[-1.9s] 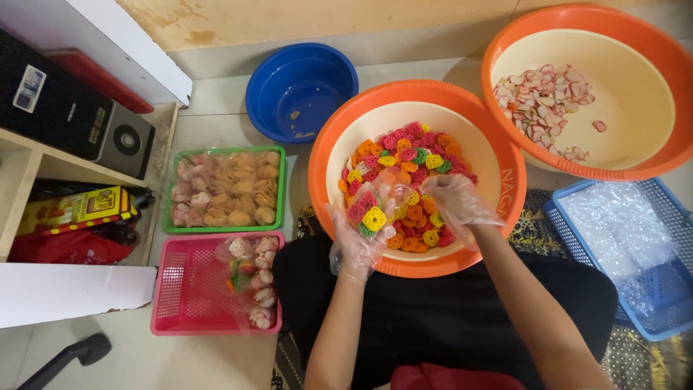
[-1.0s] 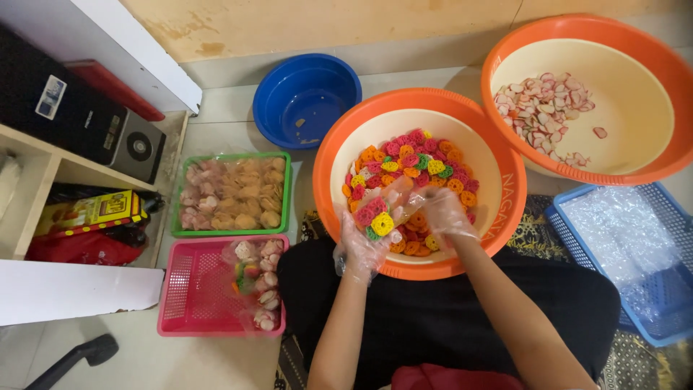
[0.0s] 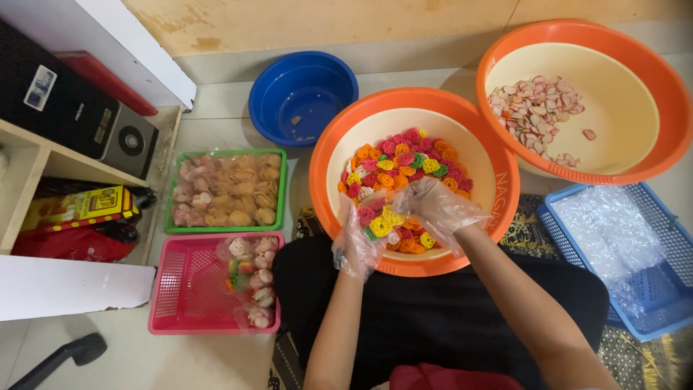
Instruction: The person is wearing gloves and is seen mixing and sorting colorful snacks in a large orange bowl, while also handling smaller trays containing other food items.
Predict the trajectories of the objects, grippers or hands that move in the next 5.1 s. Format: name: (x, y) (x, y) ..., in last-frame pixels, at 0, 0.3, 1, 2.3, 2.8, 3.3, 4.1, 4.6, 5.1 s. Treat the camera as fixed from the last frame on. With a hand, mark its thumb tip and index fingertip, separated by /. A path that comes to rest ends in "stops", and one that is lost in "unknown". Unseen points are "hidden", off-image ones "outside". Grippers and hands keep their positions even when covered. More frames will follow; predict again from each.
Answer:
green flower-shaped cracker: hidden hidden hidden hidden hidden hidden hidden (422, 203) (397, 218)
yellow flower-shaped cracker: (392, 214) (380, 225) (380, 221) (387, 224) (390, 224) (389, 223) (388, 223) (393, 224) (392, 230)
left hand: (349, 196)/(376, 199) (351, 197)/(375, 201) (348, 191)/(373, 195) (350, 195)/(371, 197) (354, 194)/(381, 200) (349, 192)/(374, 201) (347, 197)/(369, 205) (351, 198)/(374, 203) (353, 204)/(360, 213)
right hand: (411, 198)/(409, 191) (422, 198)/(418, 193) (454, 227)/(448, 222) (398, 213)/(383, 211) (406, 202)/(393, 194) (451, 224)/(456, 194) (456, 216)/(453, 220) (426, 191)/(426, 195) (403, 207)/(407, 214)

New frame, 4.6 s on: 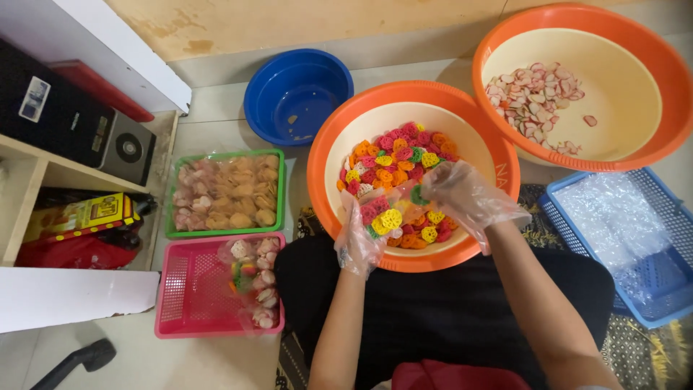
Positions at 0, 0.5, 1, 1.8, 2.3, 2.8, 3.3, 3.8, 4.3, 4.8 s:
clear plastic bag of colorful crackers: (386, 212) (384, 219) (381, 220) (378, 221) (380, 221) (378, 220) (377, 219) (418, 225) (370, 219) (184, 296)
green flower-shaped cracker: (419, 195) (395, 211) (385, 216) (380, 214) (382, 215) (377, 213) (374, 211) (414, 221) (361, 220) (174, 296)
left hand: (348, 193)/(371, 198) (350, 199)/(357, 208) (347, 199)/(370, 199) (358, 197)/(375, 201) (357, 193)/(382, 201) (353, 198)/(375, 204) (344, 204)/(366, 204) (406, 215)/(413, 204) (345, 206)/(333, 213) (173, 273)/(169, 276)
right hand: (422, 183)/(423, 187) (400, 200)/(404, 207) (410, 214)/(413, 215) (390, 230)/(374, 212) (402, 229)/(375, 212) (388, 221)/(390, 226) (421, 221)/(402, 215) (444, 219)/(437, 223) (392, 222)/(388, 219) (208, 301)/(212, 294)

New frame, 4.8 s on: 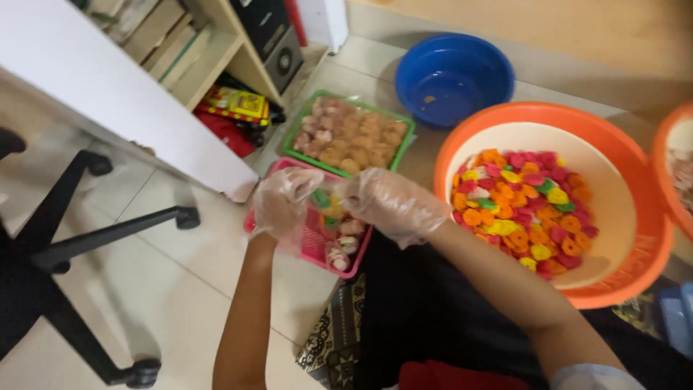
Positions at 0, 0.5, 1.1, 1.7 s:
clear plastic bag of colorful crackers: (328, 203) (318, 235) (328, 232) (328, 233)
green flower-shaped cracker: (321, 198) (315, 235) (321, 230) (321, 230)
left hand: (320, 179)/(316, 180) (311, 222)/(310, 223) (296, 219)/(311, 220) (313, 224)/(320, 230)
right hand: (353, 216)/(359, 212) (339, 221)/(339, 217) (347, 216)/(343, 207) (405, 201)/(403, 199)

